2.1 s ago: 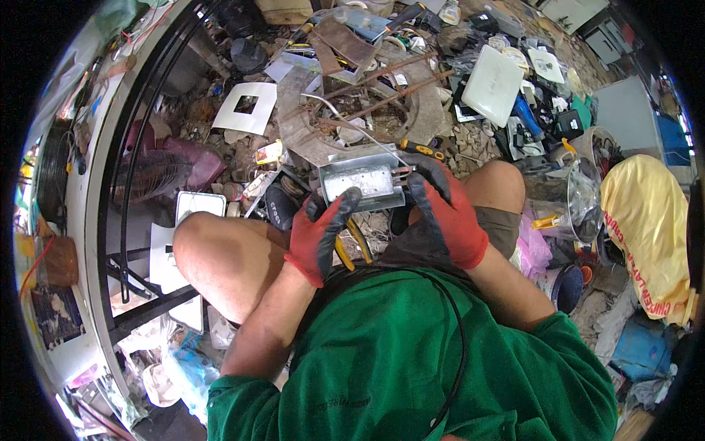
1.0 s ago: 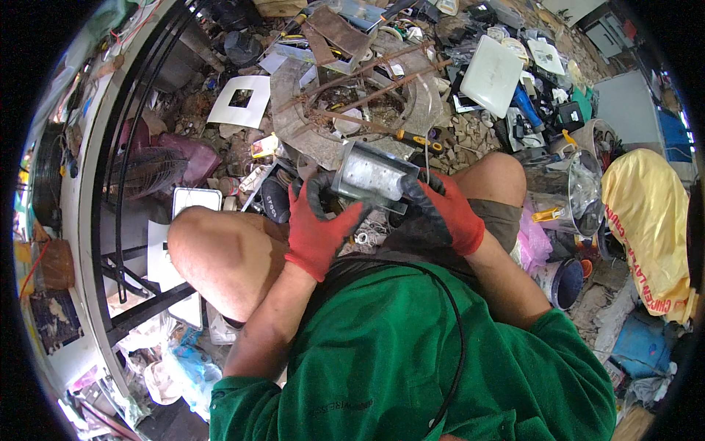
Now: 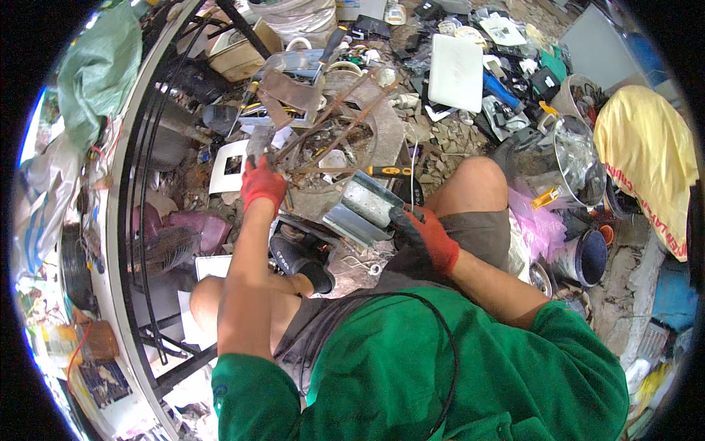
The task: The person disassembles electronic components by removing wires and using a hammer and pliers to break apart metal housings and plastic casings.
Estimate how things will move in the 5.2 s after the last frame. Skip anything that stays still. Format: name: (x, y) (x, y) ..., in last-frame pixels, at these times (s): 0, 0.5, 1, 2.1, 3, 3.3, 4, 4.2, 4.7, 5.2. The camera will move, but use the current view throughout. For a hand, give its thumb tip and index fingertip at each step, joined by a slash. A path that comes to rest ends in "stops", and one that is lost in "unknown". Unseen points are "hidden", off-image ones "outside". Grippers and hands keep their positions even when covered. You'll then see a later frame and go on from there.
gray metal housing with heating block: (365, 208) (322, 239) (329, 265) (333, 265) (361, 279) (358, 285) (367, 314) (374, 316) (368, 307) (375, 312)
yellow-handled pliers: (283, 202) (277, 188) stops
white wire: (413, 174) (387, 193) (373, 286) hidden (387, 276) (382, 287) (415, 328) (425, 323) (402, 301) (423, 315)
left hand: (273, 175)/(260, 156) (292, 269)/(319, 219) (288, 274)/(329, 236) (315, 277)/(347, 255) (344, 301)/(325, 271) (311, 309)/(280, 283) (360, 338)/(335, 316) (366, 342)/(341, 324) (351, 320)/(329, 305) (364, 338)/(342, 326)
right hand: (400, 212)/(392, 217) (372, 246)/(367, 251) (380, 317)/(365, 255) (368, 298)/(366, 256) (402, 278)/(397, 266) (402, 286)/(391, 277) (427, 321)/(424, 313) (436, 317)/(440, 310) (424, 305)/(411, 294) (440, 307)/(438, 300)

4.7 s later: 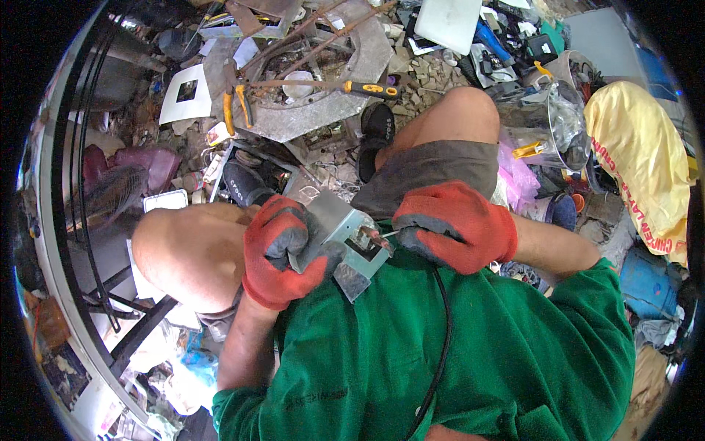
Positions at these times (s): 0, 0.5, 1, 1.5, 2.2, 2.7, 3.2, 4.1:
gray metal housing with heating block: (346, 240) (355, 248) (350, 254) (329, 230) (301, 215) (319, 231) (320, 230) (309, 165)
white wire: (391, 234) (415, 252) (411, 238) (381, 221) (362, 246) (386, 269) (393, 249) (370, 167)
left hand: (325, 257)/(297, 239) (341, 280)/(316, 265) (335, 279)/(307, 267) (319, 228)/(279, 206) (328, 245)/(324, 209) (333, 260)/(341, 221) (340, 244)/(345, 207) (283, 220)/(268, 195)
right hand: (418, 240)/(403, 225) (436, 244)/(433, 236) (430, 231)/(427, 225) (406, 221)/(391, 208) (380, 260)/(372, 247) (412, 275)/(406, 263) (422, 253)/(413, 240) (396, 166)/(381, 172)

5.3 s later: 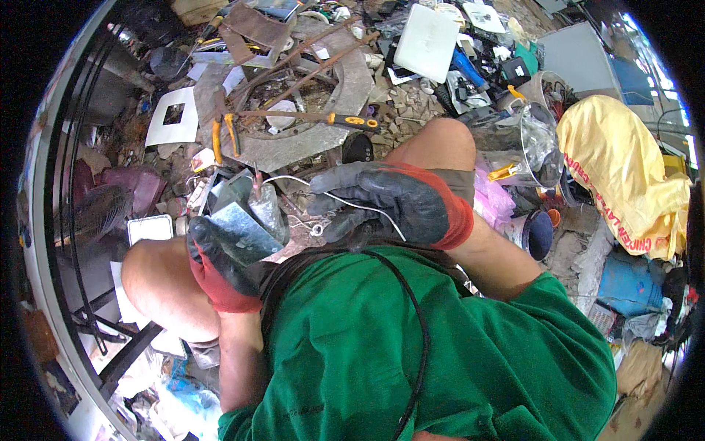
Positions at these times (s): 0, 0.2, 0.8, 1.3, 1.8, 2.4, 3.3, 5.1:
gray metal housing with heating block: (249, 226) (249, 227) (273, 236) (309, 251) (288, 240) (319, 241) (296, 232) (294, 247)
white wire: (336, 198) (341, 200) (408, 262) (330, 210) (330, 279) (336, 204) hidden (303, 190)
left hand: (199, 232)/(210, 210) (201, 238)/(215, 212) (220, 219)/(227, 210) (267, 222)/(268, 213) (253, 194)/(269, 209) (291, 202)/(295, 202) (267, 192)/(289, 192) (273, 203)/(302, 208)
right hand: (362, 231)/(325, 190) (361, 229)/(323, 188) (373, 266)/(342, 230) (315, 182)/(306, 175) (321, 265)/(301, 237) (323, 181)/(321, 195) (300, 195)/(304, 186) (277, 164)/(273, 172)

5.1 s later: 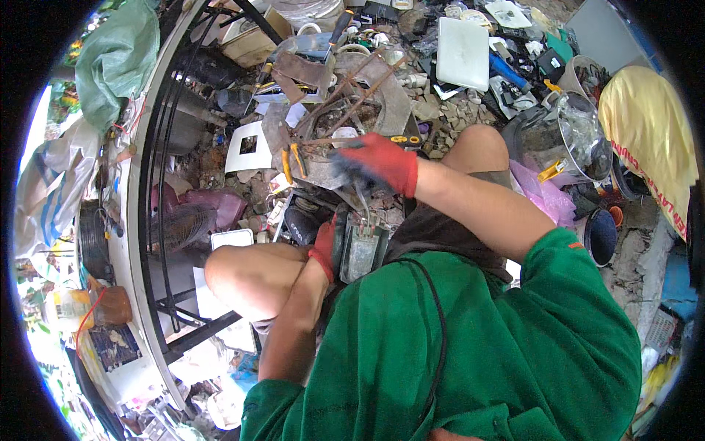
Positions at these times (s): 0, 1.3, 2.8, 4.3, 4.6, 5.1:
gray metal housing with heating block: (360, 249) (313, 227) (298, 147) (354, 140) stops
white sack: hidden (537, 224) (526, 209) (551, 203) (555, 206) (546, 216)
left hand: (343, 212)/(368, 217) (298, 213)/(321, 212) (302, 156)/(302, 139) (518, 160)/(516, 150) (524, 155)/(520, 138) (528, 195)/(523, 169)
right hand: (339, 178)/(338, 185) (594, 184)/(586, 175) (540, 237)/(540, 228) (598, 231)/(587, 213) (501, 245)/(503, 244) (497, 225)/(496, 223)

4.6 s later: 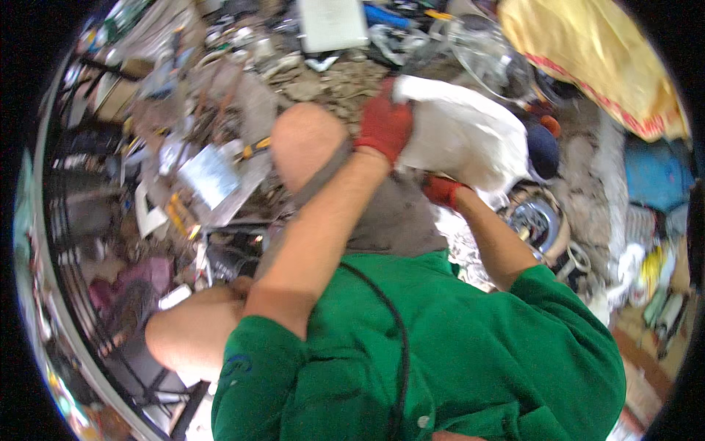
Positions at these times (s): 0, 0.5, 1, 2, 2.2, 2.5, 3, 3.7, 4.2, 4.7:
gray metal housing with heating block: (209, 176) (209, 176) (213, 182) (196, 259) (205, 250) (225, 224) (226, 224) (197, 229) (191, 220) (210, 223)
metal file with yellow-black handle: (247, 151) (247, 151) (247, 151) (242, 161) (240, 158) (178, 133) (174, 97) (165, 102) stops
white sack: (463, 138) (467, 153) (436, 150) (373, 143) stops
left hand: (399, 100)/(388, 82) (418, 149)/(399, 119) (199, 171)/(188, 175) (215, 277)/(159, 267) (222, 261)/(168, 255) (241, 236)/(186, 237) (238, 232)/(192, 236) (204, 241)/(174, 240) (211, 226)/(165, 221) (228, 224)/(171, 221)
right hand: (421, 197)/(424, 193) (407, 180)/(406, 177) (426, 198)/(421, 194) (251, 170)/(244, 151) (245, 164)/(245, 151) (186, 137)/(182, 113) (176, 95)/(168, 82) (312, 39)/(302, 28) (356, 124)/(358, 115) (310, 164)/(326, 155)

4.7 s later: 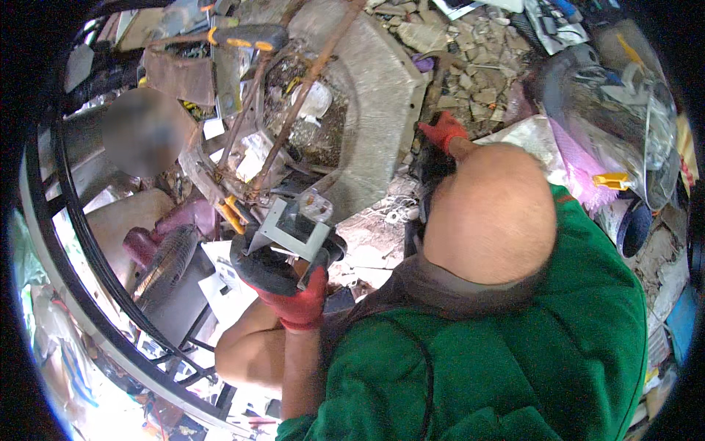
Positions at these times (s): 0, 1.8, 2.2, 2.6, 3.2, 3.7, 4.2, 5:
gray metal housing with heating block: (294, 229) (353, 118) (356, 114) (352, 135) (372, 124) (365, 113) (375, 102) (420, 116)
rusty claw hammer: (434, 90) (563, 36) hidden (451, 281) (505, 262) (533, 227) (510, 185) (540, 203)
left hand: (327, 258)/(239, 238) (355, 173)/(285, 101) (365, 167)/(304, 110) (382, 169)/(309, 117) (374, 157)/(320, 113) (372, 153)/(313, 110) (393, 147)/(326, 95) (418, 163)/(354, 85)
right hand: (420, 128)/(440, 120) (561, 60)/(546, 51) unknown

